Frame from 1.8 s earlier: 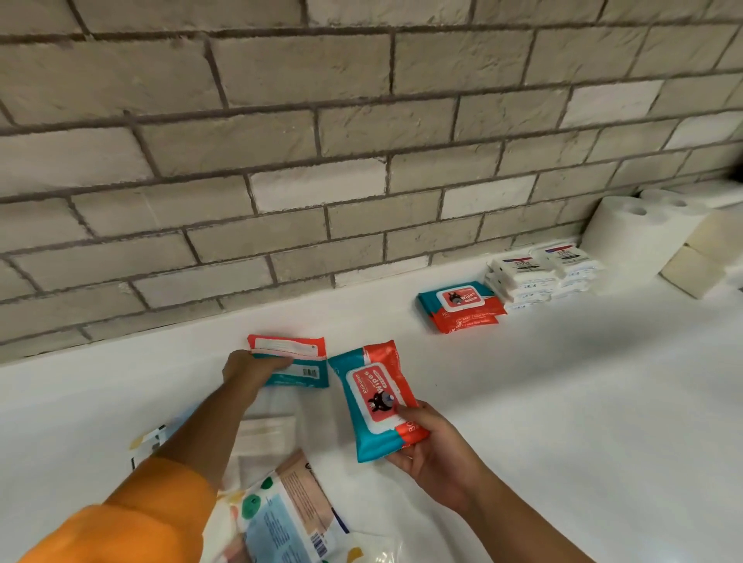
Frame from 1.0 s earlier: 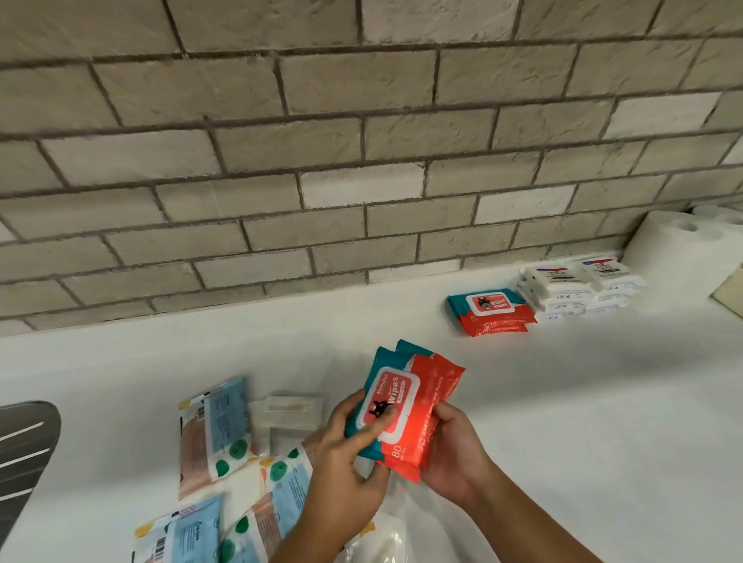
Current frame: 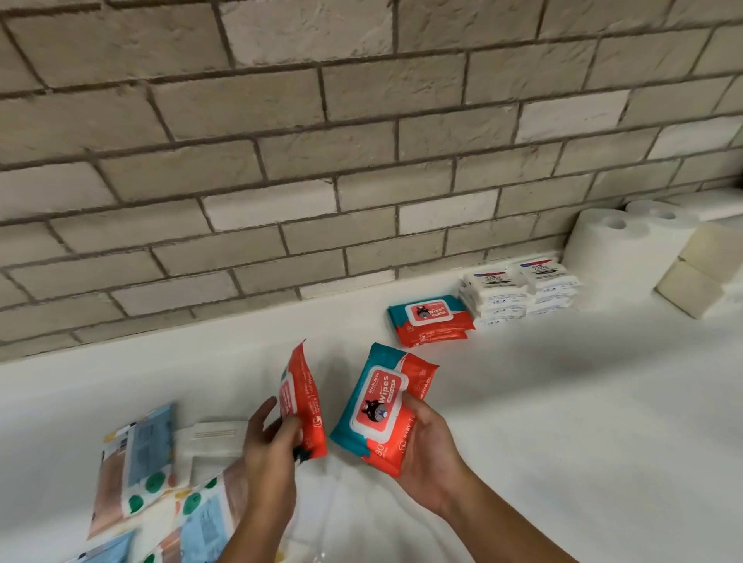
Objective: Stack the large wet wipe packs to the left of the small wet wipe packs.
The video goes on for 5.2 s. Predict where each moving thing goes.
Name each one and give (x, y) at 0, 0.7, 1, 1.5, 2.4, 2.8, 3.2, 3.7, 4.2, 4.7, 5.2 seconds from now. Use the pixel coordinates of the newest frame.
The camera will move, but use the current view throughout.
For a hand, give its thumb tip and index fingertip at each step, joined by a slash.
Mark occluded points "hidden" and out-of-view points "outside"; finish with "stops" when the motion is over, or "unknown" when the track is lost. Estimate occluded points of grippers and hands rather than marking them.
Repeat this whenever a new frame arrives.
red and teal wet wipe pack: (302, 403) (421, 348) (418, 322) (434, 302) stops
red and teal wet wipe pack: (384, 407) (455, 338) hidden hidden hidden hidden hidden hidden hidden hidden hidden
pastel blue and peach wipe pack: (104, 553) (104, 553) (104, 553) (104, 553) (104, 553) (104, 553) (104, 553) (104, 553) outside outside outside
pastel blue and peach wipe pack: (212, 511) (212, 511) (212, 511) (212, 511) (212, 511) (212, 511) (212, 511) (212, 511) (215, 537) (219, 532) (258, 476)
left hand: (304, 417)/(289, 395) (402, 347)/(375, 351) (425, 325)/(409, 324) (425, 298)/(409, 298) (420, 311)/(389, 306) (378, 364)/(383, 363) (279, 474)/(285, 471) outside outside outside outside
right hand: (400, 395)/(374, 394) (413, 343)/(414, 335) (412, 321)/(419, 317) (431, 308)/(441, 305) (436, 319)/(433, 338) (401, 381)/(395, 390) (334, 452)/(330, 455) (258, 497)/(254, 485) outside/(209, 491) (168, 555)/(214, 478) (250, 467)/(226, 477)

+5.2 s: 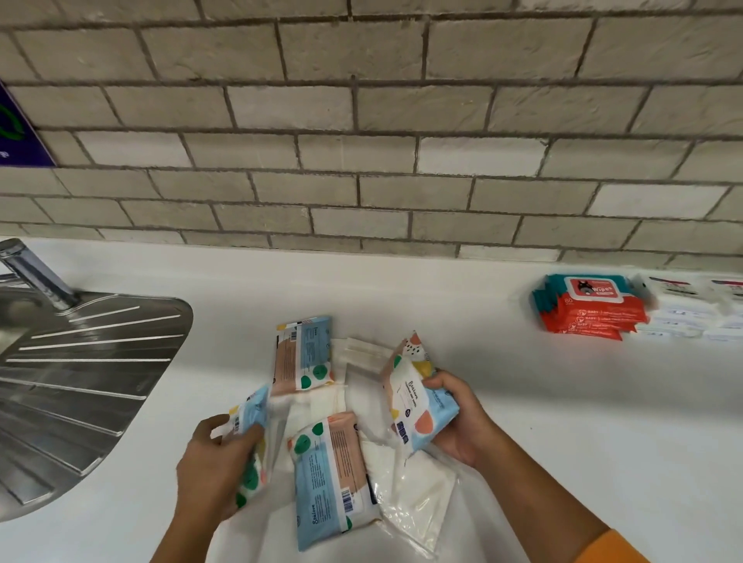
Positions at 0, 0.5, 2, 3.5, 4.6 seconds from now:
pastel blue and peach wipe pack: (246, 447) (274, 418) (478, 452) (467, 375) (510, 303)
pastel blue and peach wipe pack: (416, 395) (430, 392) (476, 491) (471, 406) (507, 324)
left hand: (257, 426)/(233, 423) (261, 403)/(294, 386) (494, 433)/(510, 420) (454, 376)/(450, 371) (486, 305)/(469, 303)
right hand: (426, 381)/(403, 383) (440, 385)/(411, 370) (477, 451)/(450, 456) (492, 395)/(484, 384) (519, 326)/(523, 332)

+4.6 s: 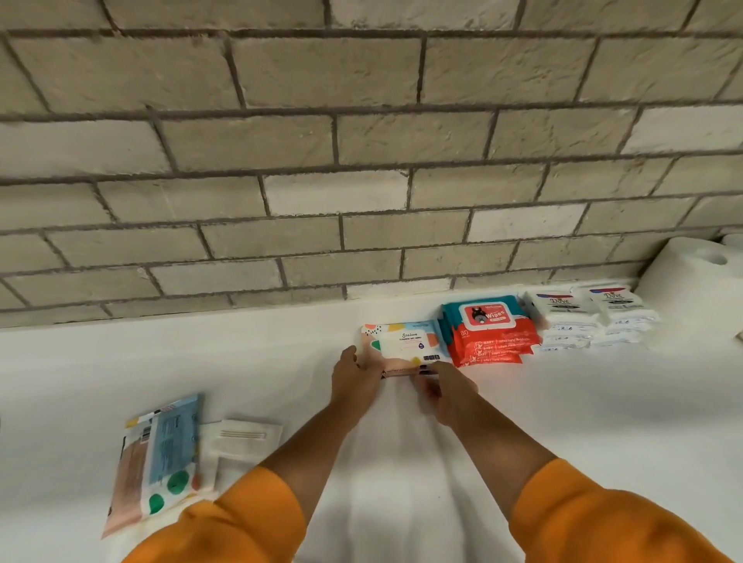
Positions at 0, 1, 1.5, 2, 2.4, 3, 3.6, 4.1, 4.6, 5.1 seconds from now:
pastel blue and peach wipe pack: hidden outside outside outside outside (250, 524) (281, 510) (297, 499) (350, 482) (395, 468)
pastel blue and peach wipe pack: (156, 461) (156, 461) (156, 461) (156, 461) (156, 461) (156, 444) (158, 467) (141, 520) (260, 502) (340, 476)
left hand: (378, 353)/(364, 350) outside outside (207, 553)/(195, 508) (212, 517)/(228, 498) (205, 459)/(150, 441) (177, 478)/(121, 461) (112, 486)/(214, 464) (248, 477)/(273, 466) (330, 452)/(335, 431)
right hand: (419, 368)/(424, 372) outside outside (223, 562)/outside (251, 533)/(244, 504) (316, 479)/(292, 468) (331, 476)/(309, 468) (344, 468)/(319, 458) (365, 472)/(349, 454) (379, 487)/(365, 446)

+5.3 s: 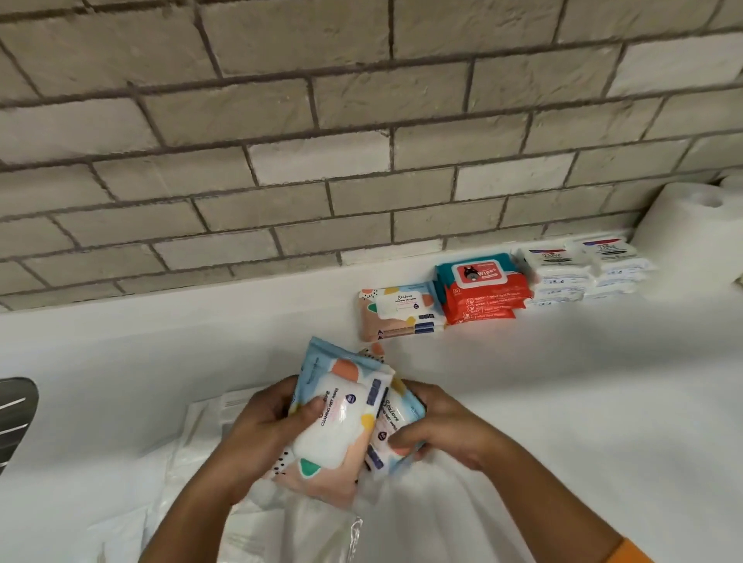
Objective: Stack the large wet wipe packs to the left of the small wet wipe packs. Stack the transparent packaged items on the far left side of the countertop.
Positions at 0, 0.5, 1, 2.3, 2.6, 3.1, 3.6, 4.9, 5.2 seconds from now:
pastel blue and peach wipe pack: (392, 418) (410, 447) (379, 450) (404, 316) stops
pastel blue and peach wipe pack: (334, 420) (355, 446) (369, 436) (404, 292) stops
clear napkin and toothpick packet: hidden hidden hidden hidden hidden hidden outside (212, 460) (259, 379)
clear napkin and toothpick packet: hidden hidden hidden hidden hidden hidden outside (323, 430) (306, 364)
left hand: (324, 404)/(334, 392) (350, 412)/(364, 400) (371, 408)/(372, 367) (386, 299)/(363, 291) (371, 335)/(356, 326) (289, 486)/(302, 490) (231, 539)/(219, 530) (216, 471)/(205, 445) (266, 386)/(265, 371)
right hand: (394, 444)/(377, 401) (390, 429)/(371, 407) (379, 420)/(371, 405) (414, 307)/(424, 306) (415, 349)/(418, 350) (384, 467)/(377, 458) outside/(312, 497) (341, 422)/(360, 410) (329, 377)/(351, 361)

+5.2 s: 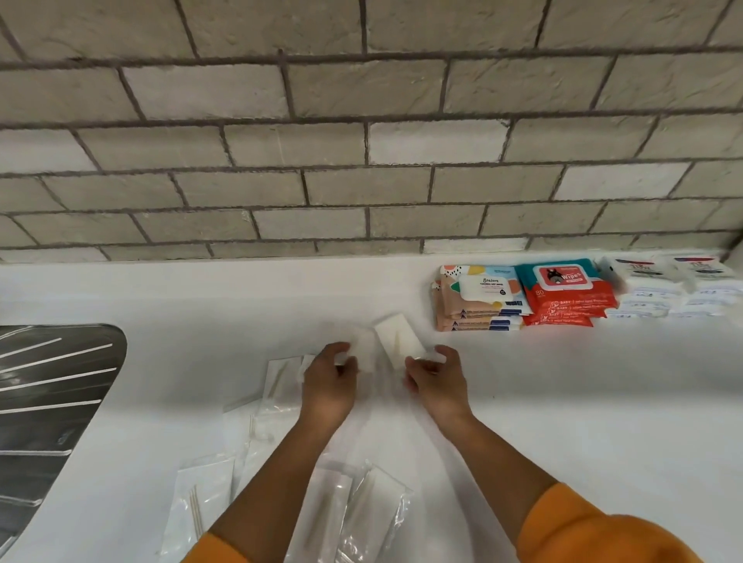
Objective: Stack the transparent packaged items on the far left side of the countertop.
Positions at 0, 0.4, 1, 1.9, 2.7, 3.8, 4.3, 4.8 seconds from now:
clear napkin and toothpick packet: (359, 351) (367, 319) (382, 313) (382, 314) (380, 314) (380, 314) (380, 314) hidden
clear napkin and toothpick packet: (399, 342) (405, 320) (416, 313) (413, 314) (413, 310) (413, 310) (413, 310) hidden
clear napkin and toothpick packet: (322, 372) (322, 372) (322, 372) (322, 372) (336, 421) (335, 452) (343, 354) (376, 311)
clear napkin and toothpick packet: (374, 514) (374, 514) (374, 514) (374, 514) (366, 516) (423, 422) (413, 337) (414, 311)
left hand: (352, 359)/(350, 345) (365, 343)/(368, 327) (383, 344)/(378, 321) (377, 348)/(368, 323) (330, 449)/(323, 404) (328, 452)/(331, 446) (339, 350)/(342, 350) (378, 319)/(365, 307)
right hand: (409, 360)/(430, 348) (400, 359)/(398, 343) (407, 351)/(407, 331) (418, 357)/(416, 344) (370, 537)/(383, 457) (447, 436)/(447, 436) (414, 367)/(415, 359) (419, 331)/(424, 335)

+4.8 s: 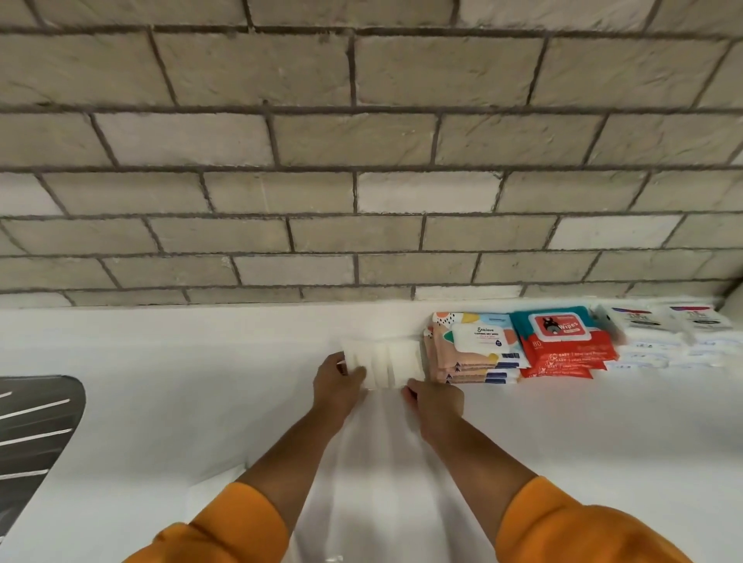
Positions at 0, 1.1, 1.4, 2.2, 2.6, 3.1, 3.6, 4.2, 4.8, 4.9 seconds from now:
clear napkin and toothpick packet: outside outside outside outside outside outside outside (396, 448) (404, 361) (406, 359)
clear napkin and toothpick packet: hidden hidden hidden hidden outside outside outside (309, 500) (367, 356) (369, 355)
clear napkin and toothpick packet: (251, 471) (251, 471) (251, 471) (251, 471) (254, 499) (265, 518) (335, 487) stops
clear napkin and toothpick packet: hidden hidden hidden (283, 543) (283, 543) (308, 538) (347, 514) stops
left hand: (367, 373)/(352, 358) (378, 383)/(362, 350) (382, 385)/(359, 346) outside outside outside outside (303, 521)/(309, 517) (361, 367)/(353, 376) (362, 364)/(358, 365)
right hand: (410, 385)/(416, 390) (403, 408)/(408, 384) (404, 408)/(406, 380) outside/(351, 525) outside outside/(336, 541) outside (411, 484)/(431, 484) (402, 375)/(410, 381) (401, 372)/(406, 382)

